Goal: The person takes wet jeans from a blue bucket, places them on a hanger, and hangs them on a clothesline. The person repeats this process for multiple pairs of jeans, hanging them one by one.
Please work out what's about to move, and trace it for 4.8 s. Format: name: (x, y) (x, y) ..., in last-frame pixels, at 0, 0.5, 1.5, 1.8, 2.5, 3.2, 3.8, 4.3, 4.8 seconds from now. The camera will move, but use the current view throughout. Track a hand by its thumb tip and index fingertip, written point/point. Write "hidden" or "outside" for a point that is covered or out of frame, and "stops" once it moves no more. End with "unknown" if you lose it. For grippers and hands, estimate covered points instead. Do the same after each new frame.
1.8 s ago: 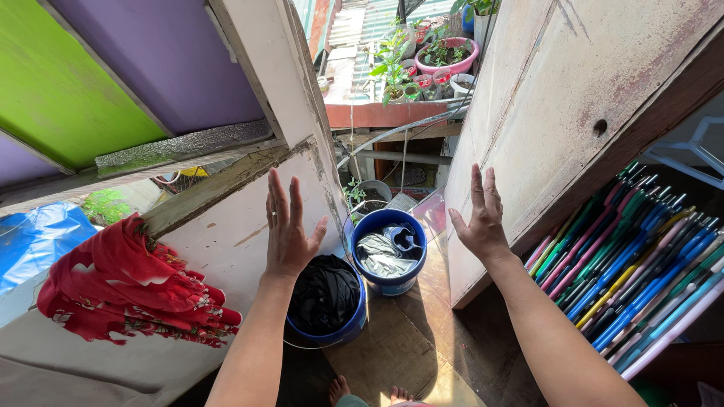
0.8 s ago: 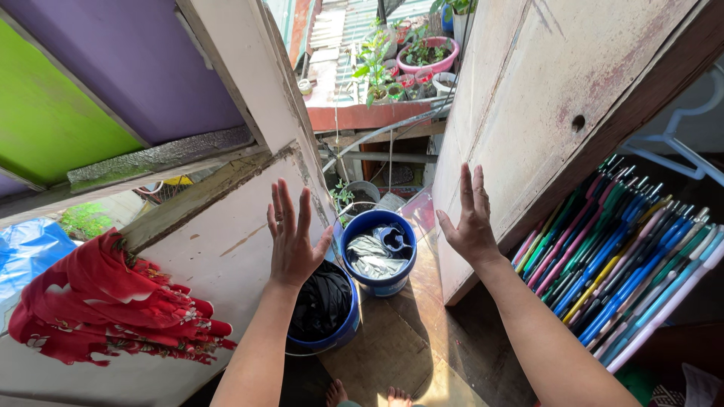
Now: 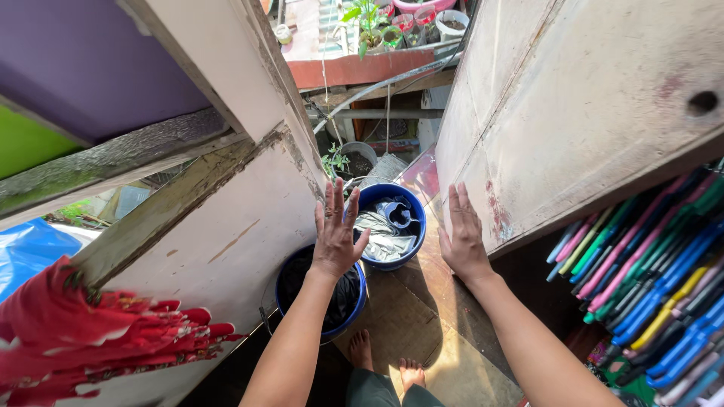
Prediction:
grey-green inside-out jeans: (384, 241) (384, 241) (381, 233) (381, 229) (388, 207) (392, 185) (382, 98) (372, 171) (371, 181)
left hand: (369, 231)/(356, 189) (382, 240)/(385, 205) (393, 255)/(393, 253) (374, 220)/(371, 234) (390, 203)/(386, 182) (387, 166)/(367, 130) (340, 86)/(342, 87) (323, 91)/(317, 112) (321, 96)/(334, 111)
right hand: (443, 231)/(455, 187) (431, 249)/(433, 214) (418, 267)/(420, 235) (414, 266)/(417, 233) (418, 188)/(416, 181) (422, 172)/(421, 151) (483, 20)/(497, 3) (454, 181)/(433, 143) (484, 136)/(471, 129)

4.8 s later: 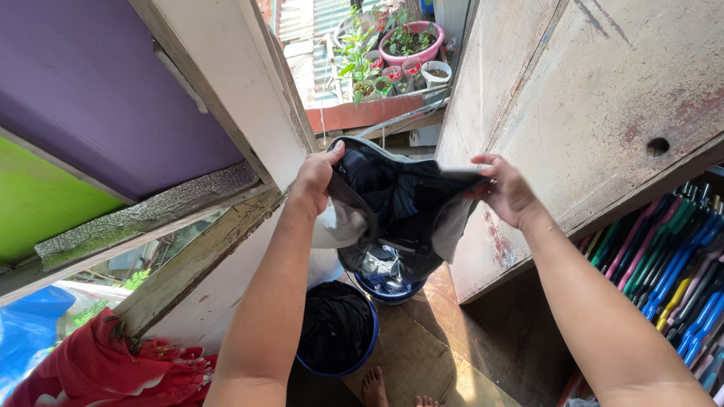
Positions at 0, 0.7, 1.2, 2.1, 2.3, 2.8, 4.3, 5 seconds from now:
grey-green inside-out jeans: (390, 209) (413, 240) (445, 240) (502, 308) (511, 318) (526, 343) (451, 316) (419, 298)
pale pink plastic hanger: hidden outside outside outside outside outside (599, 318) (620, 324)
left hand: (342, 140)/(353, 152) (427, 183)/(436, 187) (443, 205)/(443, 198) (528, 245)/(537, 238) (541, 258)/(548, 248) (562, 285)/(562, 271) (452, 234)/(454, 243) (418, 211)/(424, 225)
right hand: (482, 168)/(470, 163) (426, 218)/(426, 196) (469, 202)/(465, 192) (723, 350)/outside (712, 348)/(713, 345) outside (589, 310)/(593, 302) (623, 294)/(625, 283)

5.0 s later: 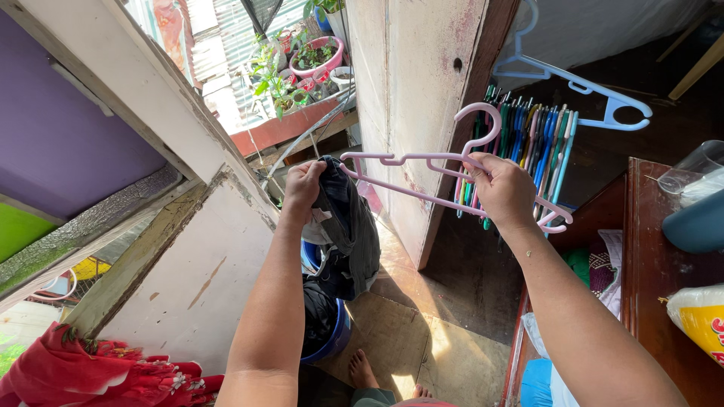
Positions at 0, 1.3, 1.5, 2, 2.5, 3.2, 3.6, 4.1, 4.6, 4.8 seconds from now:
grey-green inside-out jeans: (345, 232) (344, 217) (340, 211) (325, 214) (319, 215) (327, 207) (333, 202) (345, 182) (344, 169) (350, 173)
pale pink plastic hanger: (452, 175) (387, 119) (388, 95) (312, 124) (299, 139) (309, 131) (314, 125) (340, 95) (323, 67) (346, 70)
left hand: (323, 161)/(332, 171) (304, 132)/(316, 142) (288, 119)/(301, 127) (205, 135)/(223, 143) (183, 152)/(204, 162) (200, 140)/(219, 150) (212, 134)/(230, 139) (275, 193)/(279, 185) (313, 164)/(313, 165) (296, 157)/(295, 160)
right hand: (465, 164)/(468, 158) (403, 191)/(410, 182) (371, 259)/(382, 226) (411, 191)/(400, 185) (406, 184)/(399, 179) (419, 161)/(407, 157) (405, 143)/(400, 148) (404, 117)/(406, 119) (401, 96)/(403, 100) (407, 91)/(411, 99)

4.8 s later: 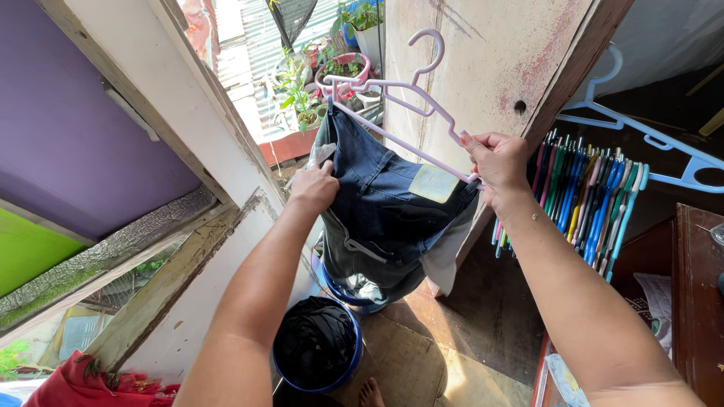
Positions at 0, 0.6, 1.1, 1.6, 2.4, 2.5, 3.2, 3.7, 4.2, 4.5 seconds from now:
grey-green inside-out jeans: (387, 209) (374, 175) (381, 193) (370, 186) (377, 222) (375, 220) (345, 179) (334, 144) (310, 97) (294, 66)
pale pink plastic hanger: (402, 111) (401, 62) (424, 92) (422, 107) (353, 136) (352, 130) (325, 61) (301, 7) outside outside
left hand: (329, 186)/(327, 188) (335, 166)/(317, 171) (309, 160)/(305, 159) (304, 167)/(302, 160) (391, 148)/(394, 151) (391, 146)/(393, 148) (355, 65)/(353, 62) (332, 8)/(328, 11) (323, 53)/(281, 2) outside
right hand: (460, 133)/(461, 141) (459, 105)/(458, 108) (467, 126)/(466, 132) (462, 146)/(461, 151) (401, 172)/(398, 168) (399, 171)/(395, 162) (369, 116)/(364, 109) (349, 51)/(342, 45) outside outside

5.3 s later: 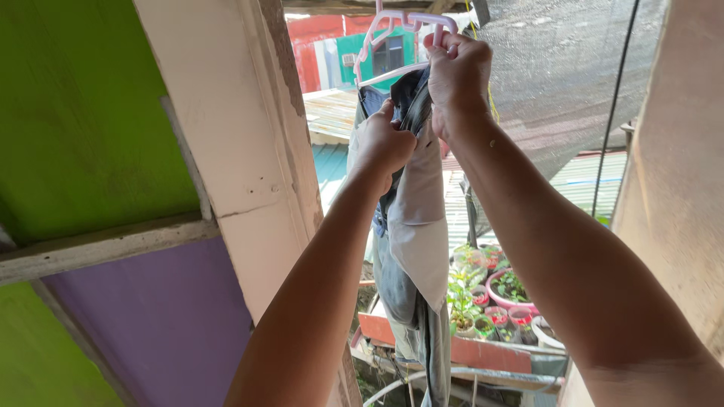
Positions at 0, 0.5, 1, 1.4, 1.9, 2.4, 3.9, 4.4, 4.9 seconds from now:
grey-green inside-out jeans: (409, 226) (380, 195) (312, 145) (309, 156) (304, 159) (297, 159) (329, 148) (352, 187) hidden
pale pink plastic hanger: (398, 40) (357, 11) outside outside (267, 7) (267, 27) hidden hidden hidden
left hand: (402, 143)/(388, 99) (360, 113)/(351, 76) (323, 71)/(305, 54) (317, 83)/(295, 65) (306, 89)/(274, 74) (296, 83)/(288, 78) (323, 145)/(313, 155) (393, 146)/(368, 148) (472, 202)/(445, 166)
right hand: (428, 44)/(423, 48) (377, 21)/(374, 32) outside (305, 10)/(302, 12) (264, 21)/(266, 24) (295, 66)/(288, 75) (363, 156)/(363, 156) (399, 147)/(384, 152) (457, 199)/(456, 177)

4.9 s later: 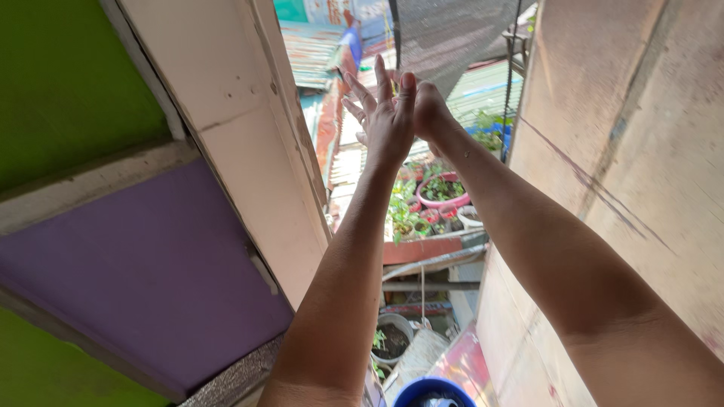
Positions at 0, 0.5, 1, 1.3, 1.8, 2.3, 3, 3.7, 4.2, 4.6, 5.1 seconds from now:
blue denim jeans: (436, 402) (436, 402) (436, 402) (436, 402) (436, 402) outside outside (456, 370) outside (493, 385) outside
left hand: (411, 83)/(378, 58) (482, 233)/(455, 179) (466, 362)/(447, 327) (449, 403)/(431, 374) outside outside (424, 389)/(430, 383) (406, 313)/(420, 321) (390, 389)/(403, 371) (417, 322)/(418, 292) (391, 374)/(374, 365)
right hand: (395, 90)/(388, 73) (449, 209)/(479, 158) (463, 346)/(464, 318) outside/(460, 392) outside outside (493, 387)/(488, 360) (519, 363)/(510, 351) (545, 369)/(538, 353) (587, 338)/(572, 317) (552, 383)/(546, 376)

